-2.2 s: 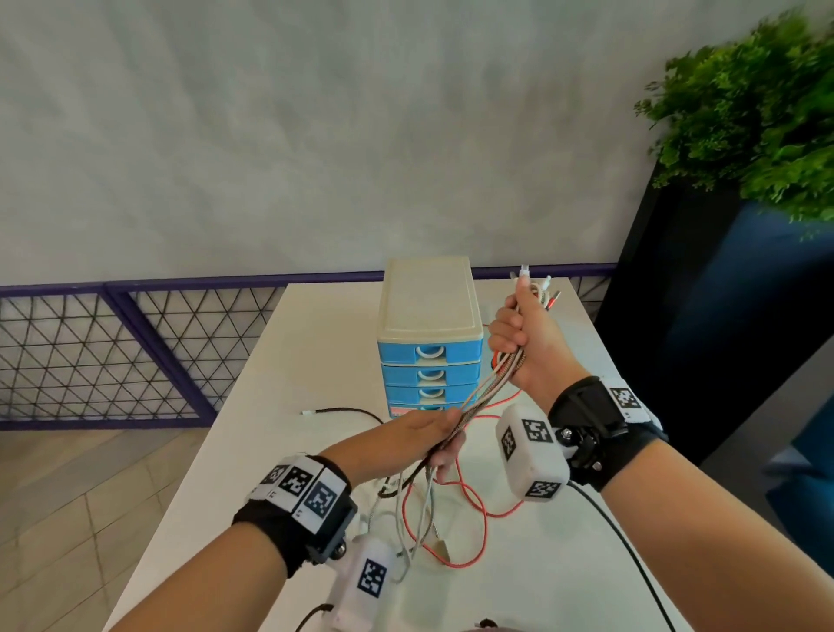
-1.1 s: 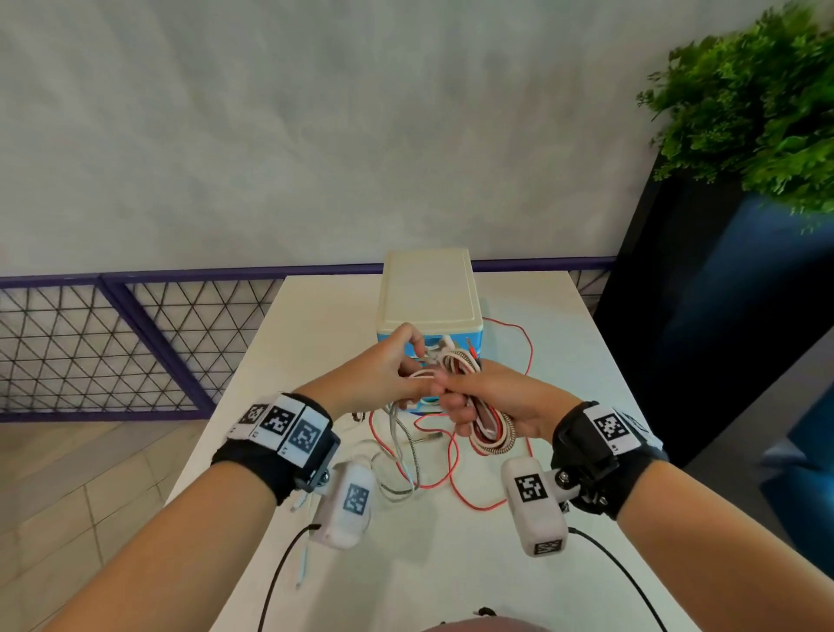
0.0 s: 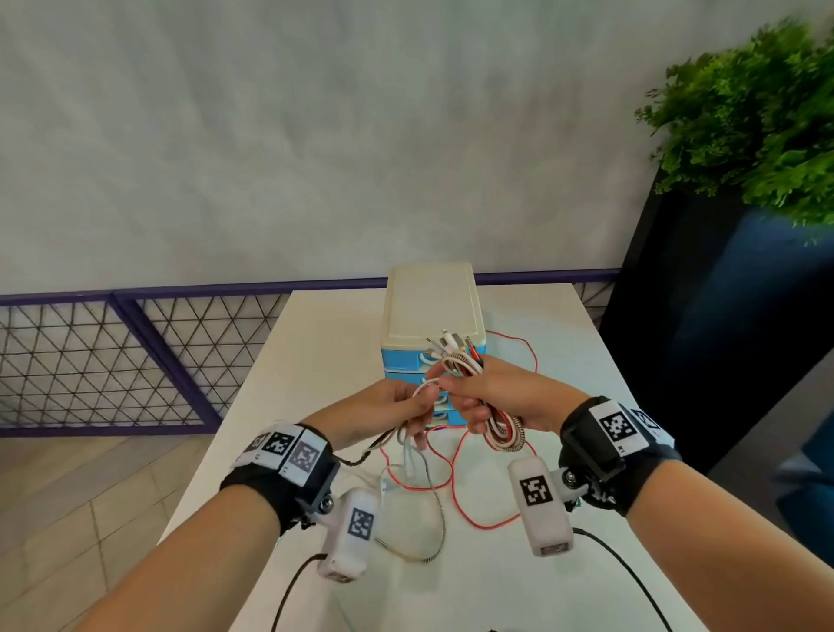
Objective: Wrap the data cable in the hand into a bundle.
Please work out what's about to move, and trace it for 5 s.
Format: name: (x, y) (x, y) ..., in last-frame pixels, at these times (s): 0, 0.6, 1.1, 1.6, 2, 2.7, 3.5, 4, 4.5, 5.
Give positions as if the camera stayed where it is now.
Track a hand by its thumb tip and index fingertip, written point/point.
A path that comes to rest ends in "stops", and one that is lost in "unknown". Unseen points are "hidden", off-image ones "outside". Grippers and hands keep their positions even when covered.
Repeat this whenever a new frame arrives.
bundle of red, white and black data cables: (482, 397) (473, 404) (470, 410) (467, 378) (482, 376) (531, 354) (504, 351) (519, 357) (518, 362) (482, 422)
left hand: (441, 386)/(433, 422) (439, 372)/(445, 396) (467, 400)/(464, 401) (482, 413)/(461, 457) (476, 430)/(448, 460) (394, 470)/(392, 464) (452, 480)/(426, 384) (441, 390)/(445, 447) (454, 443)/(441, 471) (437, 408)/(441, 424)
right hand: (437, 379)/(426, 381) (449, 348)/(441, 383) (432, 372)/(434, 390) (448, 326)/(444, 346) (483, 308)/(487, 335) (544, 289)/(541, 311) (488, 297)/(492, 323) (516, 289)/(521, 315) (492, 319)/(502, 335) (443, 391)/(430, 409)

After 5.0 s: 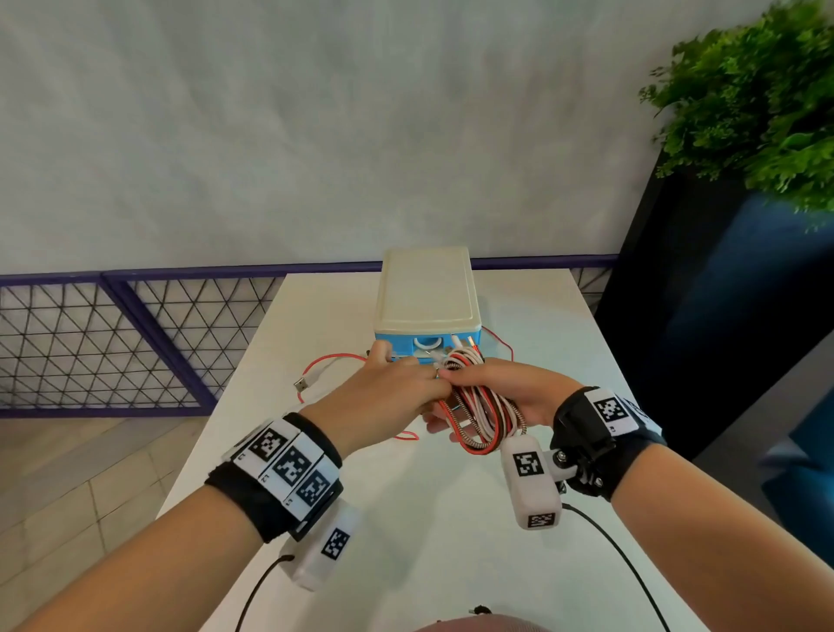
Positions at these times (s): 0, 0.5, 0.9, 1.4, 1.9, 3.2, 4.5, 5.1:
bundle of red, white and black data cables: (476, 407) (464, 423) (475, 432) (475, 418) (483, 392) (466, 363) (460, 412) (454, 434)
left hand: (431, 393)/(434, 408) (420, 399)/(436, 398) (438, 420)/(435, 429) (431, 409)/(407, 435) (408, 376)/(409, 408) (455, 381)/(432, 387) (422, 405)/(430, 413) (429, 430)/(422, 383)
right hand: (436, 376)/(423, 393) (414, 384)/(400, 401) (418, 408)/(419, 421) (424, 406)/(408, 393) (452, 353)/(459, 371) (441, 329)/(442, 342) (414, 372)/(409, 387) (411, 438)/(402, 429)

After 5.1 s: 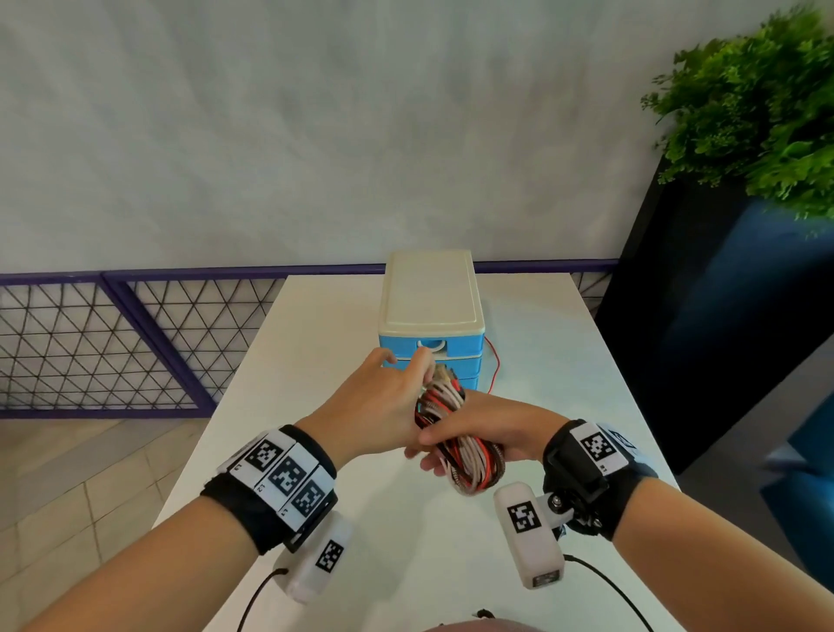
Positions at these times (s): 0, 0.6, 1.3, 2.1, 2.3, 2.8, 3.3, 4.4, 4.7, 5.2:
bundle of red, white and black data cables: (460, 437) (487, 403) (462, 404) (471, 395) (459, 415) (473, 395) (479, 393) (484, 369) (534, 335) (508, 357)
left hand: (435, 433)/(428, 385) (388, 364)/(404, 389) (398, 336)/(409, 349) (386, 429)/(396, 438) (364, 404)/(374, 412) (429, 383)/(428, 377) (398, 391)/(402, 395) (464, 378)/(457, 405) (429, 457)/(420, 489) (426, 436)/(441, 454)
right hand: (417, 440)/(408, 432) (451, 402)/(455, 402) (431, 387)/(438, 389) (436, 377)/(434, 379) (422, 414)/(424, 408) (457, 376)/(459, 364) (457, 377)/(457, 361) (468, 357)/(473, 350) (517, 320)/(519, 322) (484, 342)/(488, 334)

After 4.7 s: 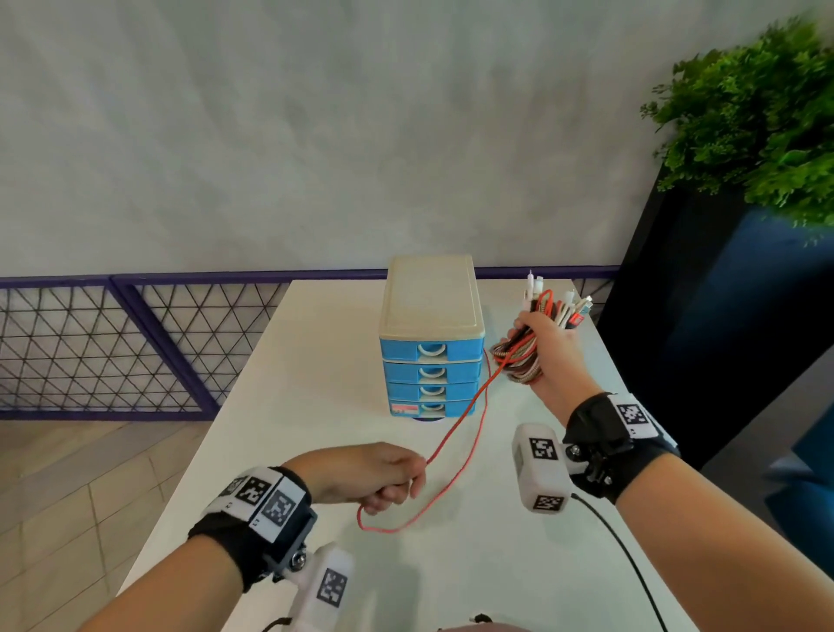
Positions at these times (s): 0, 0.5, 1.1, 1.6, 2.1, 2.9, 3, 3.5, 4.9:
bundle of red, white and black data cables: (532, 339) (506, 361) (478, 405) (475, 404) (480, 392) (463, 416) (463, 415) (489, 377) (502, 401)
left hand: (428, 458)/(418, 490) (425, 438)/(440, 456) (431, 371)/(438, 376) (415, 375)/(411, 393) (438, 420)/(448, 434) (456, 398)/(455, 399) (456, 403)/(457, 402) (450, 419)/(447, 444) (404, 420)/(414, 433)
right hand: (516, 324)/(518, 326) (483, 345)/(486, 338) (448, 394)/(443, 385) (451, 397)/(449, 391) (461, 374)/(465, 363) (435, 372)/(423, 374) (430, 385)/(424, 384) (475, 363)/(477, 359) (484, 392)/(484, 379)

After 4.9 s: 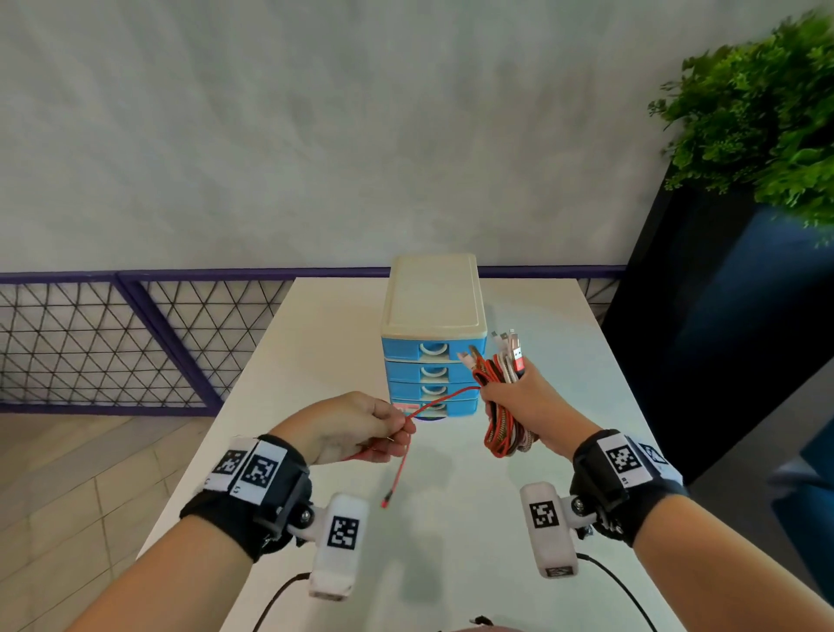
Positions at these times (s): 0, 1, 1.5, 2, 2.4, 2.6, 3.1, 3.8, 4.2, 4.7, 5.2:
bundle of red, white and black data cables: (503, 401) (468, 395) (531, 359) (468, 425) (500, 399) (480, 401) (495, 379) (463, 417) (467, 418) (460, 458) (449, 434)
left hand: (403, 419)/(413, 433) (451, 414)/(449, 419) (428, 461)/(436, 473) (433, 394)/(435, 393) (400, 401)/(411, 412) (436, 402)/(445, 405) (437, 396)/(431, 421) (442, 395)/(440, 382) (421, 396)/(430, 359) (433, 422)/(464, 393) (425, 412)/(429, 403)
right hand: (484, 392)/(485, 379) (450, 385)/(453, 367) (513, 342)/(512, 343) (441, 416)/(438, 400) (481, 385)/(487, 376) (456, 360)/(457, 375) (476, 368)/(482, 359) (435, 400)/(427, 391) (440, 414)/(440, 408) (421, 447)/(417, 452) (411, 429)/(423, 417)

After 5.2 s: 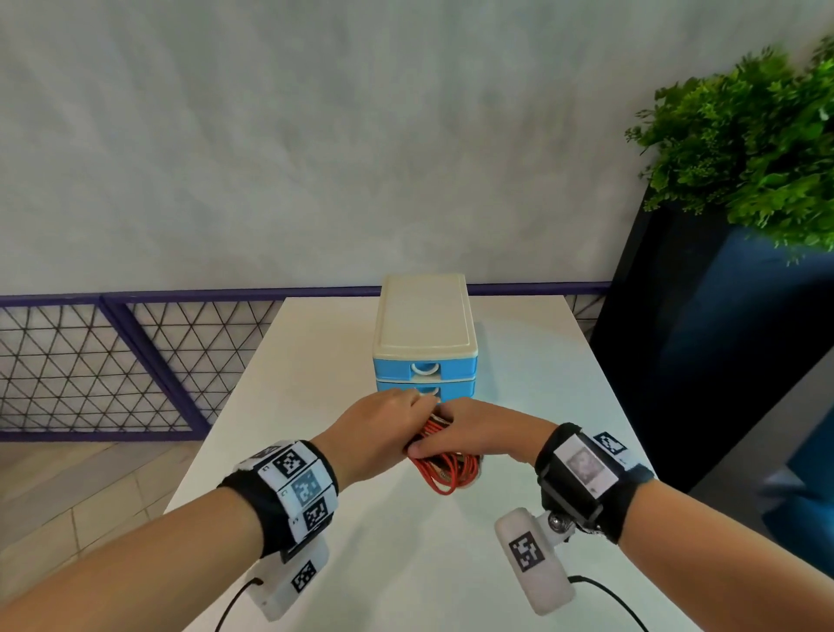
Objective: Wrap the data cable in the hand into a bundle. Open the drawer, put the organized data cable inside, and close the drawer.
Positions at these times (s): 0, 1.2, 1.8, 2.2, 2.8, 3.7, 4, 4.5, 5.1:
bundle of red, white and black data cables: (443, 456) (427, 422) (418, 395) (449, 380) (417, 383) (424, 389) (436, 383) (426, 385) (413, 387)
blue plastic drawer: (425, 369) (425, 369) (422, 412) (427, 411) (410, 423) (415, 431) (398, 433) (423, 431) (427, 427)
left hand: (419, 434)/(422, 425) (415, 404)/(401, 386) (373, 365)/(399, 345) (395, 410)/(403, 357) (396, 436)/(412, 355) (397, 422)/(419, 371) (407, 425)/(404, 360) (402, 408)/(407, 356) (380, 374)/(400, 342)
right hand: (405, 452)/(417, 439) (451, 422)/(442, 404) (443, 410)/(446, 391) (478, 406)/(477, 394) (439, 406)/(447, 404) (440, 434)/(420, 396) (409, 419)/(400, 369) (445, 402)/(455, 361) (434, 394)/(417, 353)

